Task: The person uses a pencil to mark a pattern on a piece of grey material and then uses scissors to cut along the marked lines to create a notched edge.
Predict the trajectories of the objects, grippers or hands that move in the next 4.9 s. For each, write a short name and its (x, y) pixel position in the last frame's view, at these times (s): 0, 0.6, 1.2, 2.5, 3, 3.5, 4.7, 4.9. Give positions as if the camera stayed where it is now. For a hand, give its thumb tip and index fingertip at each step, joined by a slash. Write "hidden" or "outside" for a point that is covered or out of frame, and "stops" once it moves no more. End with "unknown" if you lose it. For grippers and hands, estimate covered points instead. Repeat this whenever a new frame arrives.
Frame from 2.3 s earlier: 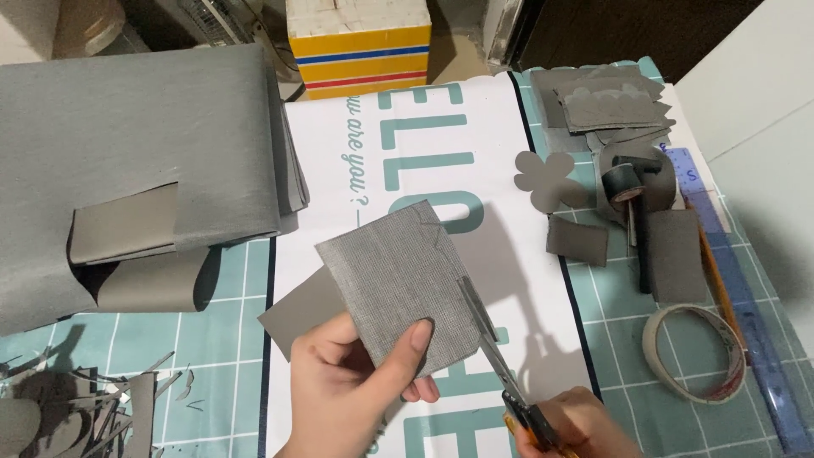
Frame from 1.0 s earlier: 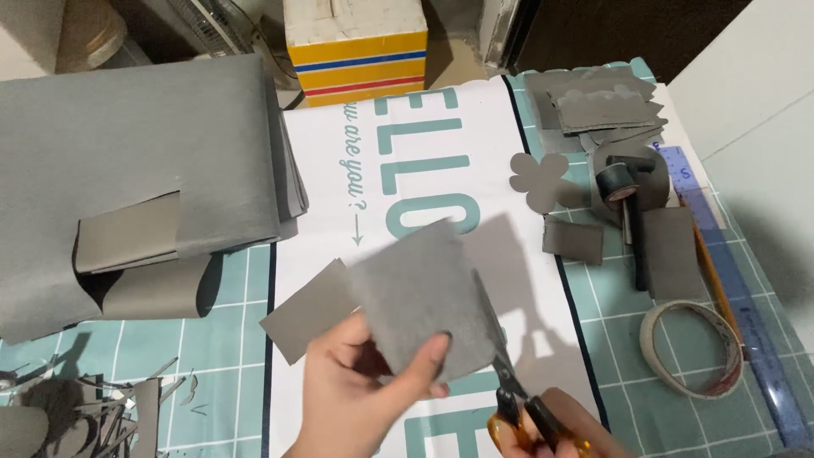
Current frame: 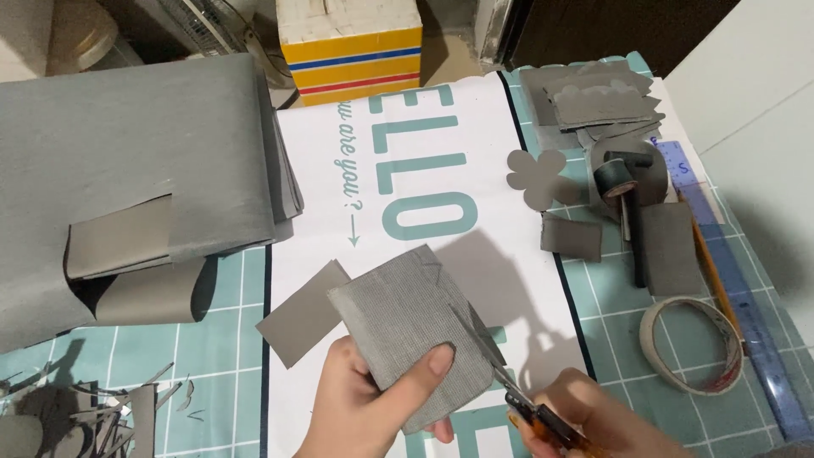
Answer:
grey textured piece with pencil-marked notches: (412, 331) (425, 323) (426, 333) (448, 333) (452, 338) (449, 331) (450, 327) (446, 325)
orange-handled scissors: (511, 387) (511, 376) (509, 365) (525, 369) (565, 309) (576, 314) (523, 400) (522, 401)
left hand: (447, 351)/(450, 396) (454, 341)/(476, 378) (458, 349)/(461, 327) (460, 360)/(462, 387) (463, 362)/(412, 406) (469, 357)/(469, 336) (456, 357)/(435, 323) (454, 356)/(431, 322)
right hand: (526, 383)/(527, 419) (518, 413)/(516, 432) (544, 421)/(517, 431) (550, 426)/(534, 436) (590, 364)/(535, 430) (500, 377)/(507, 373) (536, 429)/outside (532, 441)/outside

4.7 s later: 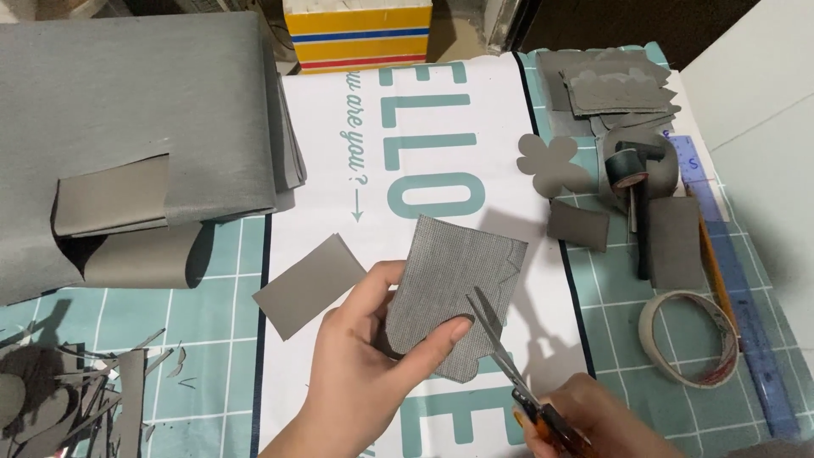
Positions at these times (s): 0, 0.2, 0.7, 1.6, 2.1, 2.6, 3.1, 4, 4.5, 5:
grey textured piece with pencil-marked notches: (455, 296) (452, 295) (454, 296) (450, 295) (455, 296) (447, 289) (438, 303) (467, 336) (463, 336) (452, 326)
orange-handled scissors: (516, 380) (517, 380) (516, 380) (518, 384) (511, 379) (502, 368) (506, 361) (526, 368) (531, 374) (525, 372)
left hand: (461, 327)/(440, 293) (459, 326)/(436, 292) (459, 326)/(439, 291) (459, 329)/(428, 265) (466, 336)/(438, 267) (458, 312)/(447, 278) (467, 325)/(474, 304) (455, 341)/(435, 370) (453, 340)/(408, 377) (445, 332)/(410, 357)
right hand: (527, 409)/(541, 442) (524, 419)/(549, 451) (527, 425)/(552, 453) (533, 416)/(549, 426) (527, 415)/(539, 431) (510, 405)/(522, 426) (563, 427)/(530, 417) (515, 439)/(521, 433) (521, 429)/(531, 438) (523, 420)/(524, 414)

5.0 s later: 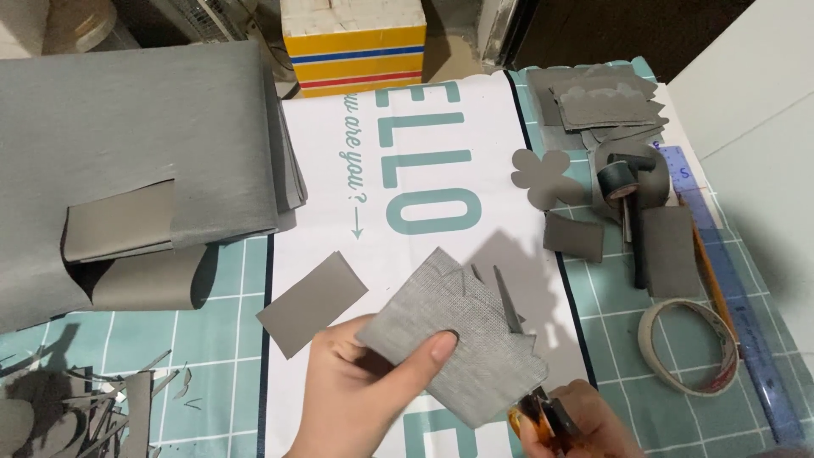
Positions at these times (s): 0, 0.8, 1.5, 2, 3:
grey textured piece with pencil-marked notches: (454, 338) (431, 355) (429, 354) (432, 360) (428, 361)
orange-handled scissors: (529, 382) (516, 398) (515, 400) (516, 398) (509, 393)
left hand: (447, 344)/(414, 369) (449, 348)/(364, 387) (446, 344)/(383, 393) (453, 352)/(419, 387) (443, 346)/(409, 377)
right hand: (529, 431)/(530, 424) (503, 448)/(516, 456) (507, 443)/(510, 452) (519, 454)/outside (500, 448)/outside

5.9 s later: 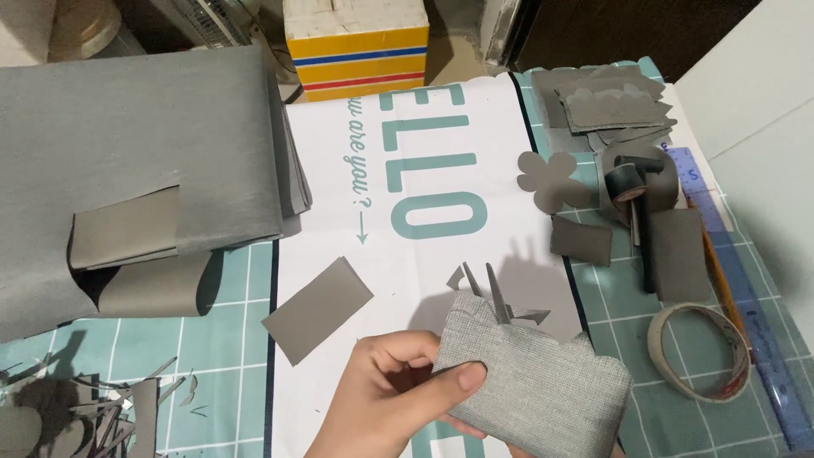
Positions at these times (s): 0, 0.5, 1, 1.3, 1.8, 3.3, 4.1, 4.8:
grey textured piece with pencil-marked notches: (529, 384) (523, 385) (515, 385) (477, 386) (455, 380) (405, 331) (401, 331) (399, 322)
orange-handled scissors: hidden (507, 347) (503, 344) (556, 328) (580, 334) (508, 376) stops
left hand: (480, 372)/(453, 405) (479, 371)/(428, 404) (465, 354)/(431, 393) (458, 347)/(463, 349) (445, 348)/(441, 331) (459, 359)/(447, 332) (459, 362)/(451, 342) (452, 356)/(445, 356)

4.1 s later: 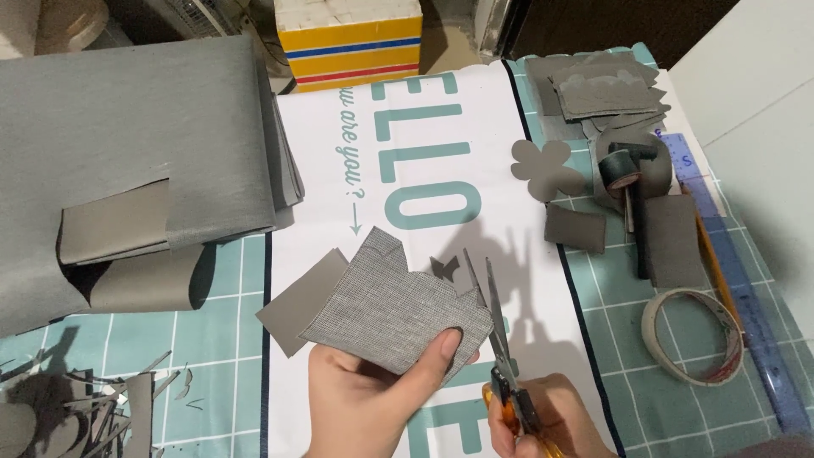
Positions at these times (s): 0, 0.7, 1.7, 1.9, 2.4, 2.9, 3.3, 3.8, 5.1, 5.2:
grey textured piece with pencil-marked notches: (396, 314) (394, 305) (395, 286) (396, 285) (401, 282) (414, 279) (400, 274) (433, 310) (412, 316) (412, 317)
orange-handled scissors: (504, 364) (505, 366) (507, 374) (507, 375) (511, 382) (510, 389) (562, 337) (602, 285) (590, 236) (574, 247)
left hand: (454, 344)/(445, 325) (447, 338)/(440, 339) (441, 331)/(432, 335) (437, 332)/(430, 326) (433, 331)/(428, 320) (433, 327)/(425, 331) (428, 324)/(420, 301) (468, 350)/(461, 326) (457, 331)/(440, 289) (457, 332)/(441, 293)
right hand: (500, 422)/(506, 440) (515, 432)/(521, 447) (529, 414)/(524, 406) (513, 431)/(525, 427) (505, 423)/(551, 442) (508, 456)/outside (567, 401)/(533, 439) (507, 346)/(523, 397) (518, 298)/(504, 313) (512, 321)/(498, 331)

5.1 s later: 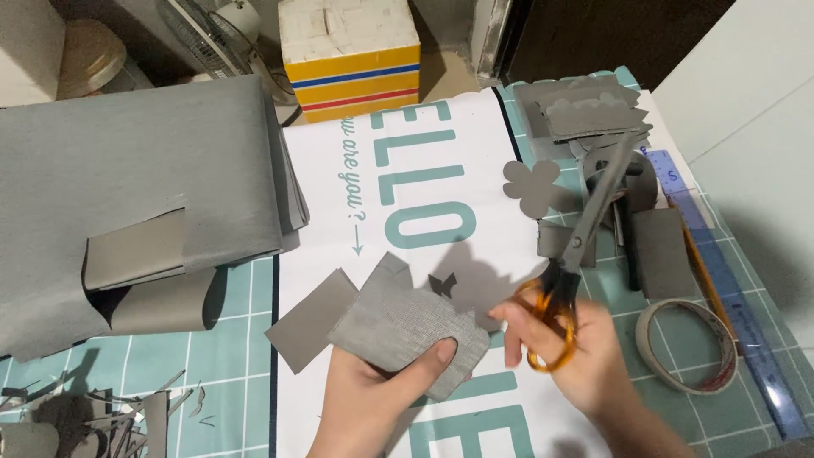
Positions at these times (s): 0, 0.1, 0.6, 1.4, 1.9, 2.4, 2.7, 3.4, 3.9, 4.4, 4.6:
grey textured piece with pencil-marked notches: (408, 331) (408, 332) (412, 341) (434, 382) (439, 408) (439, 409) (437, 413) (440, 418) (440, 418) stops
orange-handled scissors: (572, 252) (558, 263) (547, 287) (515, 382) (530, 393) (531, 395) (535, 402) (534, 403) (536, 404) (532, 404) (522, 399)
left hand: (450, 343)/(434, 305) (450, 344)/(435, 309) (426, 327)/(425, 308) (452, 344)/(436, 364) (470, 367)/(452, 390) (471, 368)/(454, 390) (472, 372)/(448, 395) (475, 381)/(465, 393) (477, 382)/(472, 388) (474, 380)/(472, 385) (473, 376)/(470, 382)
right hand: (508, 312)/(497, 326) (502, 333)/(491, 343) (484, 355)/(501, 379) (537, 430)/(554, 452) (573, 451)/(565, 438) (572, 454)/(561, 432) (577, 454)/(570, 442) (586, 456)/(581, 449) outside (576, 453)/(578, 453) (562, 452)/(567, 449)

